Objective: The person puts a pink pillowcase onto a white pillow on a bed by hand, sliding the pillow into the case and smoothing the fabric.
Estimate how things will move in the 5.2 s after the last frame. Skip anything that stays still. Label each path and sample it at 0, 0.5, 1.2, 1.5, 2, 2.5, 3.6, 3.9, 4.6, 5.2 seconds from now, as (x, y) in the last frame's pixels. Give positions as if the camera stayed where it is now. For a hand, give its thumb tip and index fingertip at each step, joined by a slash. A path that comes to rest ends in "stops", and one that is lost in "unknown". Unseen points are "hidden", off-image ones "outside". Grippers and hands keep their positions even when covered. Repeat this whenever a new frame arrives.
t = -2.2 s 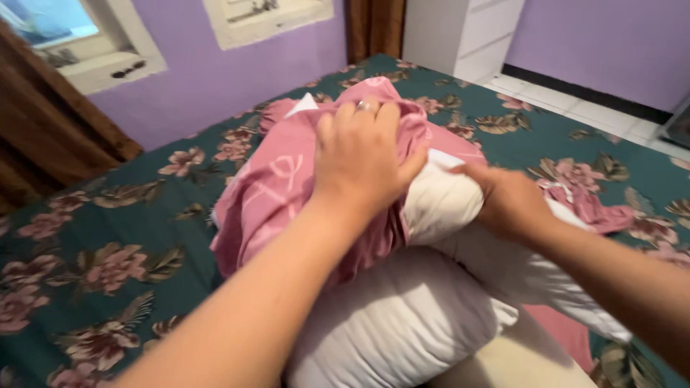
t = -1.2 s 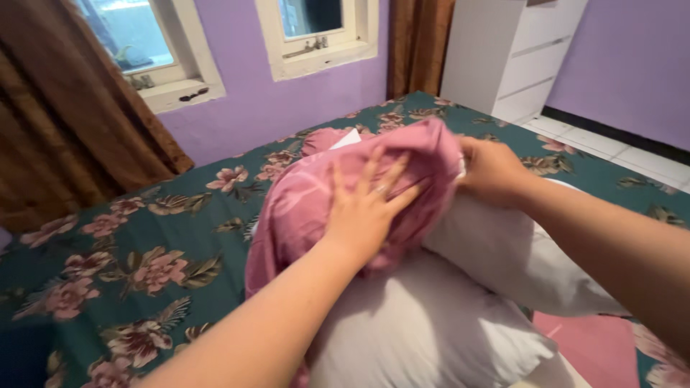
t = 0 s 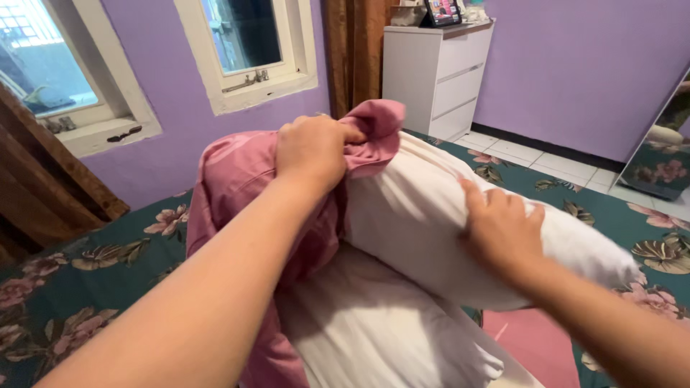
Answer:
pink pillowcase: (253, 178) (279, 213) (296, 286) (291, 285) (326, 279) (291, 261) (231, 224) (225, 222) (268, 241) (281, 237)
white pillow: (442, 221) (445, 179) (435, 279) (439, 281) (467, 345) (445, 294) (417, 289) (412, 298) (437, 295) (439, 279)
left hand: (351, 143)/(361, 136) (303, 51)/(303, 30) (249, 292)/(206, 297) (247, 331)/(250, 341) (324, 267)/(306, 259) (343, 314)/(343, 296) (307, 241)/(285, 244) (310, 213)/(307, 220) (363, 262)/(376, 232) (367, 235)/(368, 232)
right hand: (465, 239)/(470, 180) (513, 40)/(512, 35) (377, 309)/(392, 312) (376, 301)/(364, 307) (439, 255)/(425, 256) (444, 349)/(431, 319) (370, 198)/(366, 181) (340, 228)/(330, 185) (377, 250)/(360, 247) (482, 308)/(460, 322)

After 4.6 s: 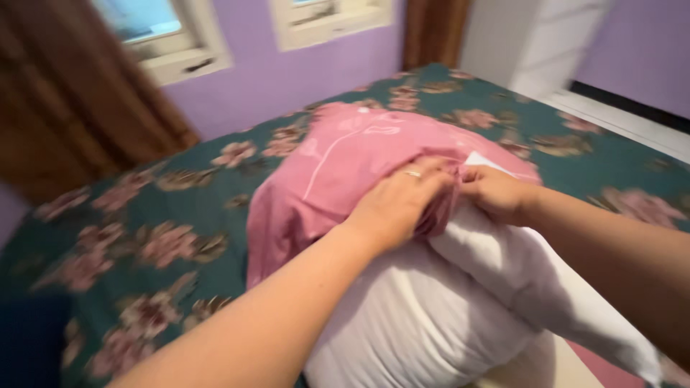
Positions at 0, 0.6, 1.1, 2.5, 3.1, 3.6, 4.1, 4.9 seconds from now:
pink pillowcase: (334, 172) (347, 171) outside (413, 133) (418, 132) (427, 124) (457, 116) (455, 138)
white pillow: (507, 253) (508, 238) (624, 49) (431, 247) (453, 259) (484, 256) (493, 243) (439, 255)
left hand: (432, 206)/(452, 176) (437, 180)/(439, 177) outside (355, 202)/(344, 200) (329, 233)/(327, 227) (559, 219)/(544, 182) (494, 181)/(490, 150) (459, 174)/(457, 160)
right hand: (445, 198)/(426, 193) (552, 276)/(522, 285) (652, 144)/(602, 130) (462, 232)/(449, 258) (520, 180)/(521, 157) (533, 136)/(534, 136) (548, 150)/(538, 154) (491, 247)/(494, 203)

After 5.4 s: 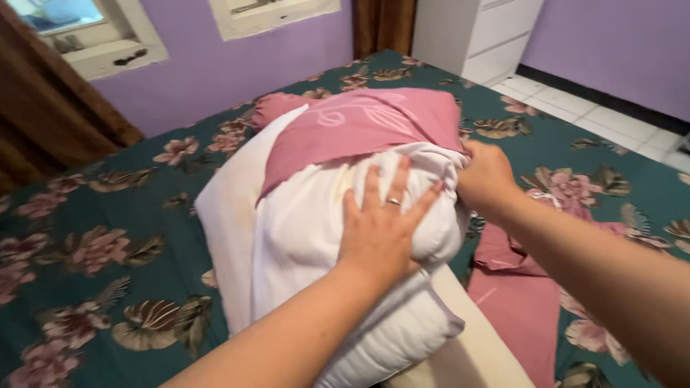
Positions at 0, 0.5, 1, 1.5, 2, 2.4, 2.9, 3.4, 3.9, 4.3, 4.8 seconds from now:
pink pillowcase: (361, 124) (390, 136) (377, 138) (443, 134) (447, 130) (489, 110) (272, 16) (24, 347) outside outside outside
white pillow: (334, 221) (333, 210) (358, 230) (485, 247) (480, 241) (484, 238) (318, 121) (190, 218) (74, 367) (12, 379) outside
left hand: (409, 260)/(431, 181) (418, 219)/(406, 192) (296, 195)/(276, 192) (428, 189)/(428, 186) (429, 177)/(422, 173) (462, 127)/(474, 134) (209, 53)/(206, 63) (28, 290)/(65, 294) outside outside outside
right hand: (443, 169)/(450, 152) (428, 210)/(438, 202) (473, 240)/(483, 227) (433, 286)/(431, 206) (461, 260)/(453, 195) (474, 215)/(480, 165) (302, 129)/(246, 85) (146, 289)/(115, 302) (48, 283)/(47, 275) (38, 267)/(34, 260) outside

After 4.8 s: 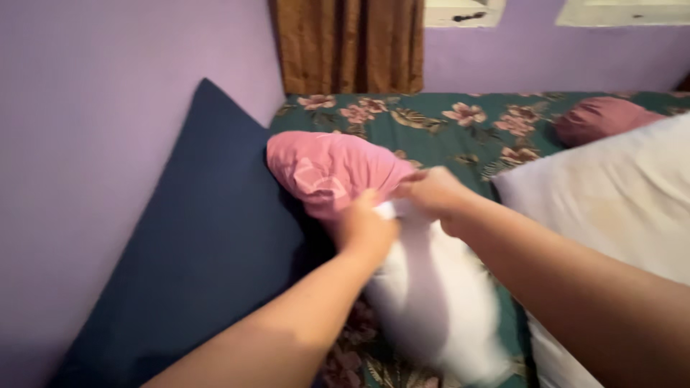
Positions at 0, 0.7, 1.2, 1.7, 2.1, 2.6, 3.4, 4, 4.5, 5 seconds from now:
pink pillowcase: (334, 170) (348, 132) (417, 172) (384, 183) (383, 202) (426, 173) (409, 169) (536, 122) (601, 192) (580, 194)
white pillow: (426, 275) (449, 207) (450, 254) (468, 264) (456, 272) (577, 253) (583, 228) (543, 282) (610, 312) (608, 324)
left hand: (395, 220)/(378, 196) (423, 151)/(409, 119) (404, 210)/(379, 180) (443, 207)/(446, 204) (391, 260)/(382, 284) (544, 184)/(539, 188) (528, 165)/(509, 166) outside (509, 244)/(505, 233) (484, 256)/(496, 274)
right hand: (397, 193)/(395, 190) (490, 205)/(494, 186) (493, 238)/(484, 208) (501, 232)/(492, 217) (526, 261)/(502, 239) (568, 264)/(579, 187) (619, 175)/(609, 178) (560, 198)/(536, 209) (685, 240)/(648, 251) outside

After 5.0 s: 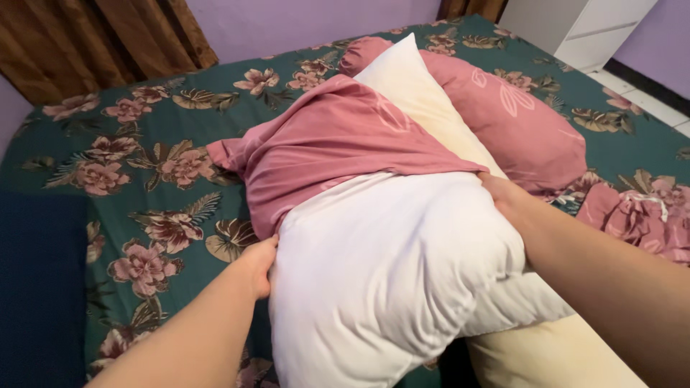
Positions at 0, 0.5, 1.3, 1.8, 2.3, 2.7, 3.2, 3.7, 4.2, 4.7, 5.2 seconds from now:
pink pillowcase: (334, 145) (326, 95) (320, 330) outside outside outside outside outside outside outside outside
white pillow: (388, 253) (362, 222) (276, 245) (222, 260) outside outside hidden outside outside outside outside
left hand: (283, 235)/(303, 246) (211, 143)/(243, 150) (163, 170)/(193, 175) (78, 347)/(112, 329) outside outside unknown
right hand: (461, 166)/(449, 188) (425, 140)/(432, 157) (329, 151)/(322, 169) (276, 163)/(267, 179) (212, 218)/(202, 239) (281, 308)/(300, 323) outside/(353, 371) (467, 306)/(456, 316) outside outside/(476, 384) outside

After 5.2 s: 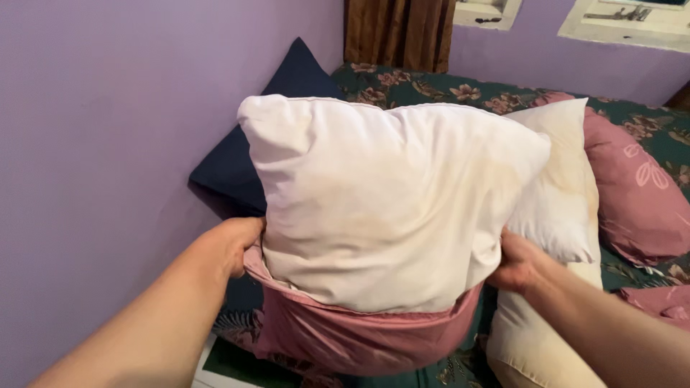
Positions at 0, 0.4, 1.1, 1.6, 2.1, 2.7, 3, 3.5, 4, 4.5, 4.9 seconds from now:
pink pillowcase: (361, 339) (328, 333) (445, 269) (530, 223) (493, 195) (418, 179) (389, 166) (452, 187) (453, 219) (373, 235) (376, 233)
white pillow: (383, 210) (404, 213) (412, 282) (426, 278) (431, 281) (432, 297) (438, 288) (450, 293) (468, 333) (410, 342) (429, 353)
left hand: (282, 218)/(293, 237) (291, 189)/(314, 197) (318, 215)/(312, 208) (315, 211)/(305, 198) (327, 229)/(315, 210) (337, 245)/(330, 217) (344, 237)/(322, 220) (363, 236)/(344, 231) (391, 244)/(394, 239) (449, 239)/(454, 246) (452, 268)/(449, 267)
right hand: (478, 224)/(454, 225) (482, 218)/(460, 216) (505, 216)/(486, 213) (535, 236)/(517, 231) (525, 222)/(509, 216) (492, 215)/(482, 222) (490, 173)/(489, 189) (511, 168)/(509, 183) (498, 197)/(515, 214) (415, 355)/(420, 304) (447, 287)/(453, 287)

